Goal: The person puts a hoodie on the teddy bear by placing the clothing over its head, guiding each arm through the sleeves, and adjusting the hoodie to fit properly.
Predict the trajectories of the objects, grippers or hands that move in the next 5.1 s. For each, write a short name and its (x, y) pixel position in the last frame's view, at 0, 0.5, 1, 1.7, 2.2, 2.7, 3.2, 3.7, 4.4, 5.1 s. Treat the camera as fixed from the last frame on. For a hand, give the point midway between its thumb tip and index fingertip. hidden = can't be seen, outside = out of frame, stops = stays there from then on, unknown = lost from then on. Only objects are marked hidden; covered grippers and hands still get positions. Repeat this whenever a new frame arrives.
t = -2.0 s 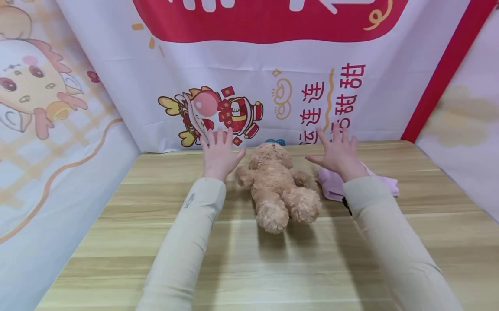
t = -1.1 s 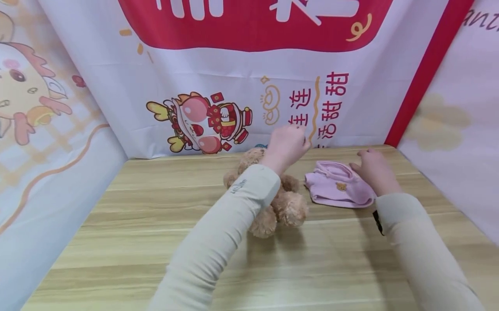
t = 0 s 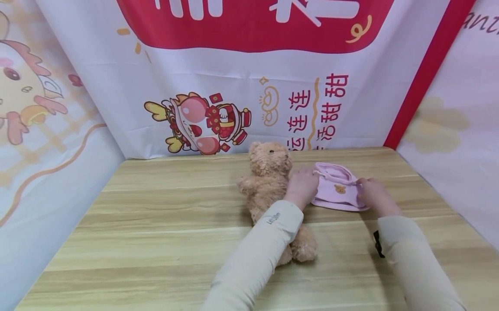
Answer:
small pink hoodie: (338, 188) (339, 189) (339, 194) (338, 197) (331, 175) (321, 160) (298, 155) (275, 165) (265, 167) (264, 167)
left hand: (311, 181) (318, 189) (316, 190) (317, 192) (308, 173) (298, 155) (273, 145) (254, 156) (243, 165) (242, 168)
right hand: (354, 188) (352, 191) (352, 195) (349, 193) (344, 172) (337, 152) (315, 147) (291, 162) (279, 167) (275, 175)

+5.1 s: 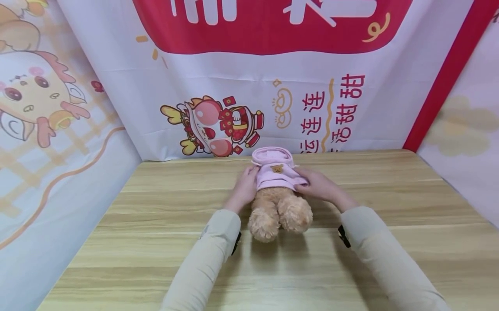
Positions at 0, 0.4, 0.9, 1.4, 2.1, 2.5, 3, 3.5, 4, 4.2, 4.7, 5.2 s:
brown teddy bear: (277, 199) (284, 203) (288, 204) (288, 204) (287, 198) (287, 198) (287, 198) (287, 198) (290, 198) (292, 202) (295, 213) (296, 212)
small pink hoodie: (277, 169) (284, 173) (287, 172) (285, 173) (283, 170) (284, 164) (285, 138) (283, 154) (283, 158) (282, 162) (283, 165) (280, 150)
left hand: (254, 170) (262, 174) (265, 168) (264, 168) (264, 179) (263, 165) (265, 139) (268, 154) (266, 160) (265, 162) (265, 165) (261, 155)
right hand: (289, 177) (299, 178) (300, 177) (299, 177) (298, 177) (298, 166) (304, 138) (304, 156) (298, 162) (298, 164) (301, 166) (300, 161)

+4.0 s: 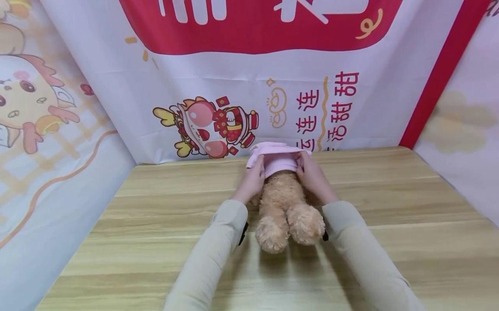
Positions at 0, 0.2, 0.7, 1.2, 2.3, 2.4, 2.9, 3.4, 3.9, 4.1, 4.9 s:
brown teddy bear: (285, 199) (287, 204) (289, 215) (291, 213) (282, 227) (282, 227) (284, 228) (286, 227) (284, 227) (282, 225) (277, 212)
small pink hoodie: (278, 158) (278, 162) (278, 165) (275, 150) (273, 161) (273, 162) (269, 165) (271, 169) (273, 171) (271, 170) (271, 166)
left hand: (261, 160) (260, 163) (260, 166) (255, 156) (255, 160) (255, 162) (259, 174) (256, 180) (266, 183) (265, 183) (262, 179)
right hand: (294, 162) (293, 164) (296, 166) (295, 161) (290, 169) (290, 170) (291, 182) (296, 186) (294, 184) (289, 187) (287, 180)

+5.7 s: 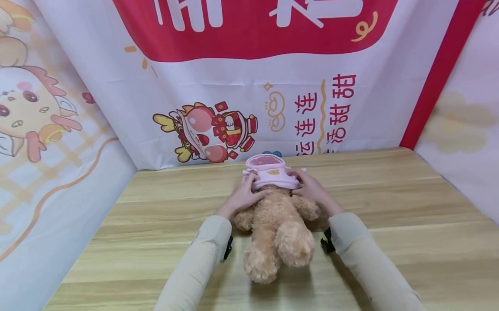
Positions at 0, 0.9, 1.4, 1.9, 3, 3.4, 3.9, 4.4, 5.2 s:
left hand: (260, 187) (261, 182) (259, 185) (259, 189) (258, 189) (257, 192) (250, 196) (248, 187) (265, 170)
right hand: (285, 182) (289, 185) (290, 185) (291, 190) (273, 176) (265, 177) (276, 170) (289, 174) (285, 189)

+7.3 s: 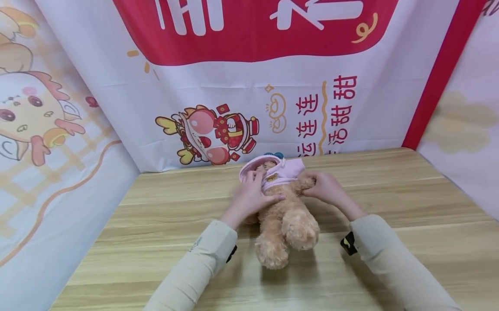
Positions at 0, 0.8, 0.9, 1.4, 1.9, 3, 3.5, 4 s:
brown teddy bear: (282, 207) (296, 203) (298, 202) (288, 204) (284, 205) (285, 204) (287, 207) (295, 210)
small pink hoodie: (277, 172) (280, 160) (281, 157) (274, 154) (268, 150) (262, 166) (263, 164) (269, 165)
left hand: (271, 181) (274, 177) (274, 177) (265, 170) (277, 166) (258, 180) (274, 175) (285, 180)
right hand: (296, 188) (296, 171) (295, 168) (285, 165) (284, 173) (282, 185) (280, 178) (289, 160)

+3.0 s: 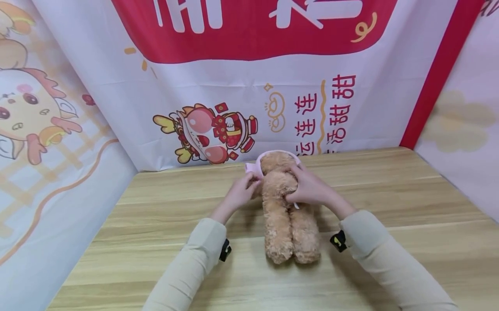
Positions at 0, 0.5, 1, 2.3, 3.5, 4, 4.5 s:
brown teddy bear: (284, 204) (285, 206) (293, 209) (291, 219) (289, 221) stops
small pink hoodie: (260, 166) (262, 163) (267, 164) (277, 167) (287, 172) (282, 177) (283, 178)
left hand: (257, 180) (272, 174) (284, 179) (277, 178) (274, 178) (277, 196) (274, 187)
right hand: (280, 184) (278, 177) (288, 160) (287, 176) (287, 194) stops

